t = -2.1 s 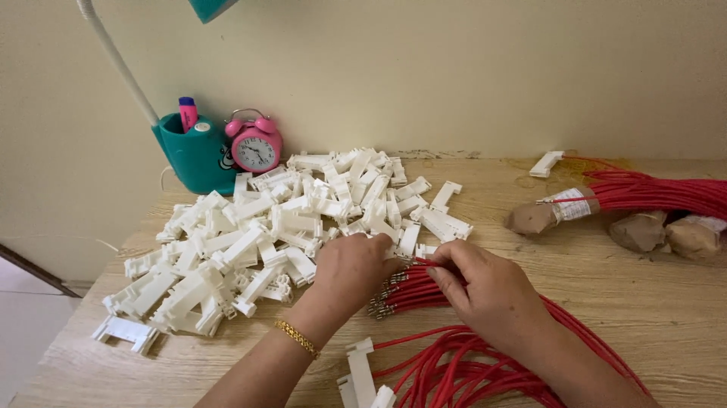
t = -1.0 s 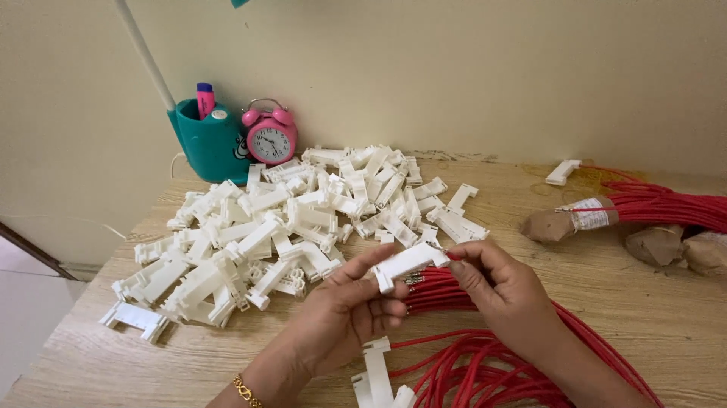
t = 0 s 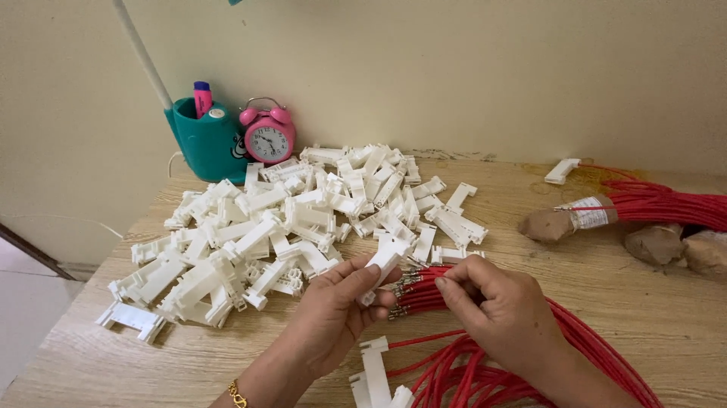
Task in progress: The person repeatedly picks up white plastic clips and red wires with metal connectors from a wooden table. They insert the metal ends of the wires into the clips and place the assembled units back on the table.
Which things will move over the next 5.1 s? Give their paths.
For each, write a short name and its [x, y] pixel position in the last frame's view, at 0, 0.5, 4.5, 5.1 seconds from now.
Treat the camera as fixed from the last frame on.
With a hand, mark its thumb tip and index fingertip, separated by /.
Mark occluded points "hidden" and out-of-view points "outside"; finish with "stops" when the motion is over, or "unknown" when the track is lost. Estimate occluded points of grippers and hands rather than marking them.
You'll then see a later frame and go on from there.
left hand: [378, 270]/[383, 264] [385, 275]/[389, 250] [361, 274]/[377, 267] [361, 273]/[377, 267]
right hand: [444, 287]/[451, 296] [445, 285]/[453, 297] [595, 311]/[586, 311] [437, 310]/[434, 307]

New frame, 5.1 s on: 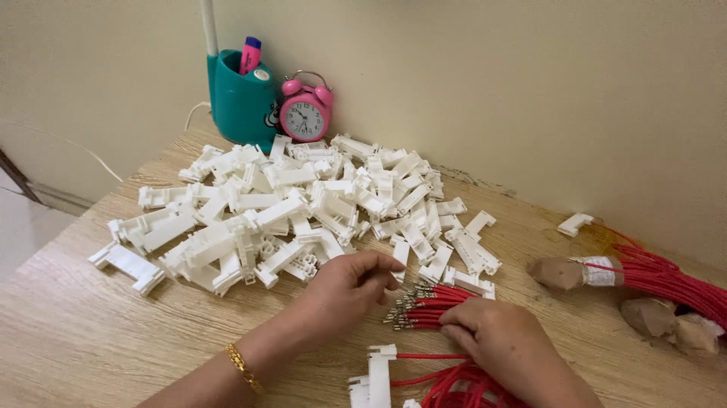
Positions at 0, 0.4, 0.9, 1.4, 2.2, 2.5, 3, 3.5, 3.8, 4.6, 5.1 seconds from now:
white plastic clip: hidden hidden hidden [436, 266] [441, 293] [425, 293] [426, 311] [427, 313] [427, 312] [438, 323] hidden
red wire with metal connector: hidden [420, 331] [442, 312] [470, 288] [460, 297] [478, 289] [479, 299] [477, 302] [477, 301] [467, 311] hidden
left hand: [388, 275]/[404, 273] [380, 259]/[418, 237] [415, 258]/[428, 248] [419, 257]/[417, 252] [404, 307]/[424, 292] [422, 303]/[421, 268] [426, 312]/[436, 265] [427, 314]/[433, 267] [423, 312]/[425, 266] [439, 327]/[450, 283] [386, 271]/[405, 253]
right hand: [446, 329]/[442, 325] [439, 332]/[445, 330] [457, 315]/[461, 319] [478, 300]/[471, 295] [469, 306]/[462, 300] [487, 302]/[479, 299] [489, 308]/[487, 315] [486, 310]/[485, 320] [486, 310]/[486, 320] [475, 319]/[476, 332] outside

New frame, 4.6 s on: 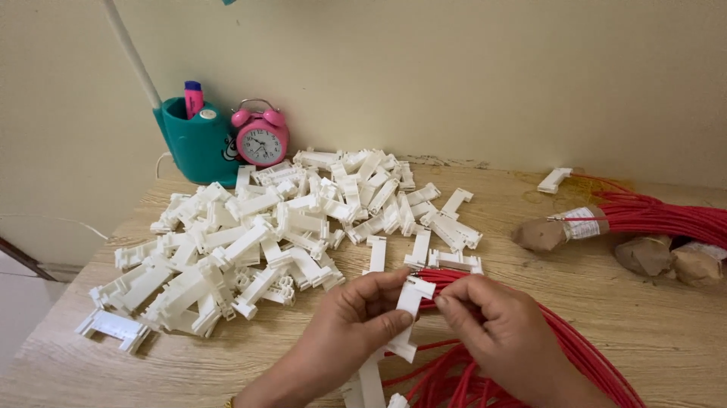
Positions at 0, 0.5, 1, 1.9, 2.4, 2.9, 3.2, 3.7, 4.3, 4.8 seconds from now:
white plastic clip: [376, 255] [376, 255] [376, 255] [380, 266] [409, 317] [398, 309] [398, 321] [391, 333] [385, 337] [382, 333]
red wire with metal connector: hidden hidden hidden [444, 267] [417, 309] [430, 289] [441, 288] [413, 328] [421, 316] [423, 315]
left hand: [411, 319]/[414, 273] [354, 276]/[371, 253] [366, 293]/[385, 278] [383, 302]/[388, 256] [402, 346]/[410, 313] [389, 339]/[389, 283] [389, 334]/[397, 304] [378, 319]/[375, 270] [380, 311]/[385, 282] [380, 308]/[381, 290]
right hand: [443, 304]/[447, 315] [452, 402]/outside [431, 314]/[435, 309] [450, 271]/[448, 281] [422, 316]/[427, 327] [431, 310]/[432, 320] [450, 299]/[445, 304] [423, 337]/[415, 336] [432, 323]/[434, 339] [434, 323]/[440, 339]

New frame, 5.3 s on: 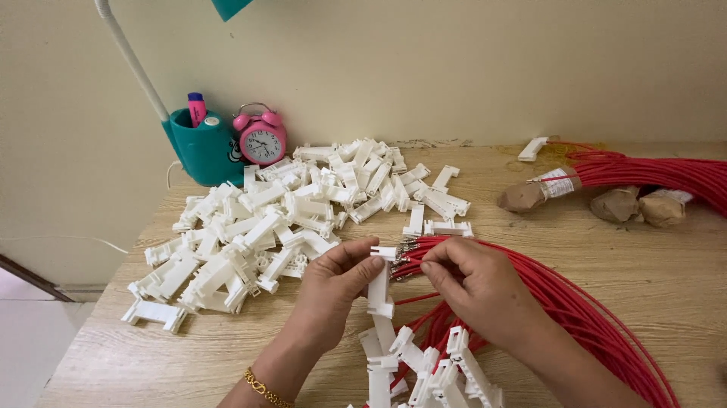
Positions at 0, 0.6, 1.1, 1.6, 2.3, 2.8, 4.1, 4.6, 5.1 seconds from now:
white plastic clip: [381, 281] [389, 287] [418, 367] [400, 319] [400, 319] [400, 319] [400, 319] [439, 292] hidden
red wire with metal connector: [418, 262] [415, 267] [413, 327] [426, 291] [426, 291] [426, 291] [426, 291] hidden hidden
bundle of red wires with bare connectors: [429, 248] [429, 248] [429, 248] [429, 248] [455, 249] [471, 247] [499, 208] [486, 224] [484, 224]
bunch of red wires with white clips: [441, 345] [441, 345] [441, 345] [441, 345] [441, 345] [441, 345] [441, 345] [484, 314] [501, 354]
left hand: [381, 263]/[377, 246] [379, 264]/[391, 254] [308, 233]/[316, 212] [355, 267]/[370, 242] [360, 302]/[401, 295] [360, 291]/[402, 281] [407, 246]/[418, 231] [448, 259]/[463, 261] [466, 395]/[469, 353]
right hand: [427, 267]/[429, 276] [422, 270]/[423, 280] [416, 330]/[414, 339] [449, 272]/[445, 267] [455, 269]/[462, 236] [471, 273]/[464, 244] [515, 247]/[505, 225] [514, 240]/[497, 226] [519, 237]/[494, 213]

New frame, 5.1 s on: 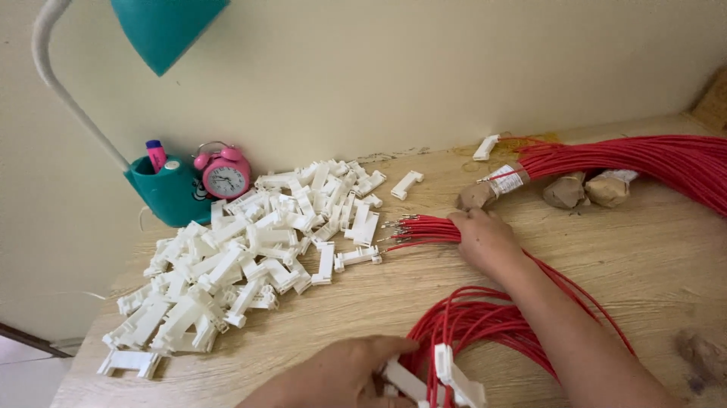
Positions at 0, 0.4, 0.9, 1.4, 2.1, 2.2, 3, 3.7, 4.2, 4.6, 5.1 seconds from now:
white plastic clip: [358, 257] [358, 257] [362, 258] [368, 248] [374, 253] [373, 253] [361, 256] [367, 259] [373, 257] stops
bundle of red wires with bare connectors: [435, 230] [423, 235] [413, 235] stops
bunch of red wires with white clips: [449, 357] [443, 345] [428, 334] stops
left hand: [413, 403]/[422, 360] [390, 385]/[417, 331] [352, 275]/[357, 253] [363, 259]/[364, 240] [368, 259]/[377, 250] [368, 257]/[379, 250] [360, 252]/[358, 241] [361, 251]/[365, 236] [367, 249]/[367, 231] [367, 251]/[367, 232] [373, 254]/[371, 231]
right hand: [473, 237]/[449, 216] [443, 250]/[430, 215] [420, 253]/[428, 246] [406, 242]/[405, 245] [402, 252]/[389, 227] [397, 255]/[383, 237] [406, 247]/[407, 247] [407, 236]/[410, 242] [416, 235]/[420, 245] [417, 240]/[419, 248] [416, 242]/[423, 251]

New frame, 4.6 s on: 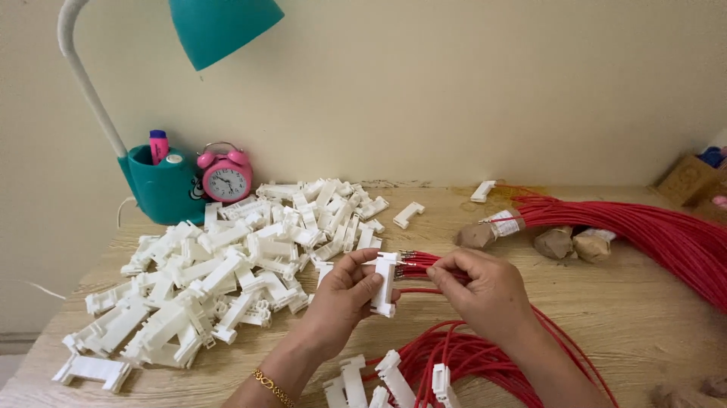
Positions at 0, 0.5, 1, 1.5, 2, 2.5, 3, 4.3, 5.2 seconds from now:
white plastic clip: [384, 283] [386, 284] [383, 282] [383, 281] [387, 281] [394, 289] [410, 295] [355, 341] [355, 341]
red wire with metal connector: [424, 267] [422, 271] [420, 273] [422, 270] [426, 267] [418, 276] [420, 276] [385, 313] [385, 313]
white plastic clip: hidden hidden hidden hidden hidden [327, 290] [327, 290] [351, 258] [369, 268]
left hand: [378, 276]/[378, 256] [383, 279]/[382, 256] [386, 284]/[381, 253] [384, 281]/[380, 251] [387, 279]/[382, 250] [397, 289]/[393, 262] [332, 248]/[339, 233] [346, 263]/[352, 242] [376, 272]/[377, 258]
right hand: [434, 271]/[434, 279] [432, 273]/[437, 282] [428, 273]/[432, 283] [427, 271]/[434, 285] [434, 269]/[433, 281] [426, 275]/[429, 290] [426, 274]/[426, 286] [430, 260]/[421, 261] [441, 267]/[431, 256]

